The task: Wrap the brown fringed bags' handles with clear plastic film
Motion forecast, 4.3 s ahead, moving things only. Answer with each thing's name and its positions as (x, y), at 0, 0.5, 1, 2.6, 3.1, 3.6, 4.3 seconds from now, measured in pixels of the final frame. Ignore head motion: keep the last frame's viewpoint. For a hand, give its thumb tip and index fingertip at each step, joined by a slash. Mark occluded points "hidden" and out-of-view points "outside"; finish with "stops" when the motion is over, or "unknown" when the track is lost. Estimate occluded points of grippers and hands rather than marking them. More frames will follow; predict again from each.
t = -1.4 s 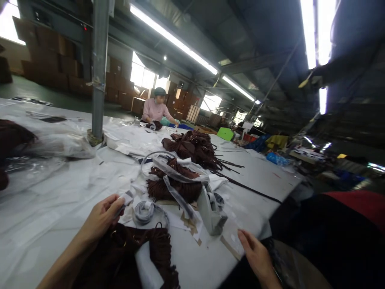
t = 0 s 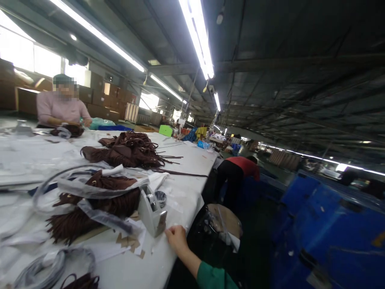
small piece of clear tape: (115, 226) (34, 278) outside hidden hidden hidden hidden
right hand: (164, 224)/(166, 229) (38, 267)/(41, 276) outside outside outside outside (78, 255)/(82, 255)

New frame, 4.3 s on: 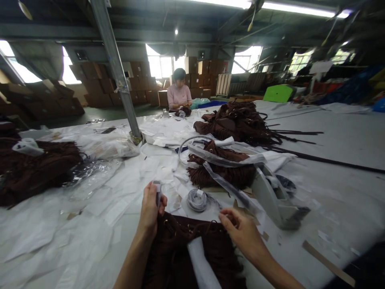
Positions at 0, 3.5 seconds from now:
brown fringed bag: (192, 253) outside
long strap in clear plastic film: (198, 200) outside
right hand: (215, 213)/(215, 213) outside

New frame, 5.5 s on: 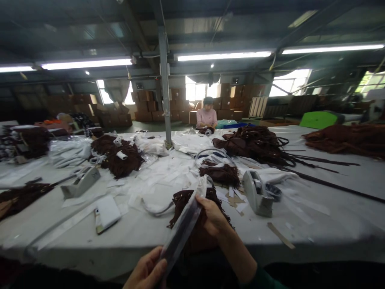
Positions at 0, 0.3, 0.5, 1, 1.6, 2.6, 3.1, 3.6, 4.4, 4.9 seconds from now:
long strap in clear plastic film: (183, 229) (183, 238) (180, 233) (176, 254) outside (166, 282) (199, 263) (153, 280) outside (159, 287)
right hand: (194, 195)/(195, 200) (222, 178)/(221, 180) (175, 238)/(169, 244) (191, 240)/(200, 254) (184, 268)/(186, 266) (176, 259)/(184, 267) outside/(149, 283) (165, 263)/(167, 274) (163, 269)/(166, 284) (155, 286)/(160, 286)

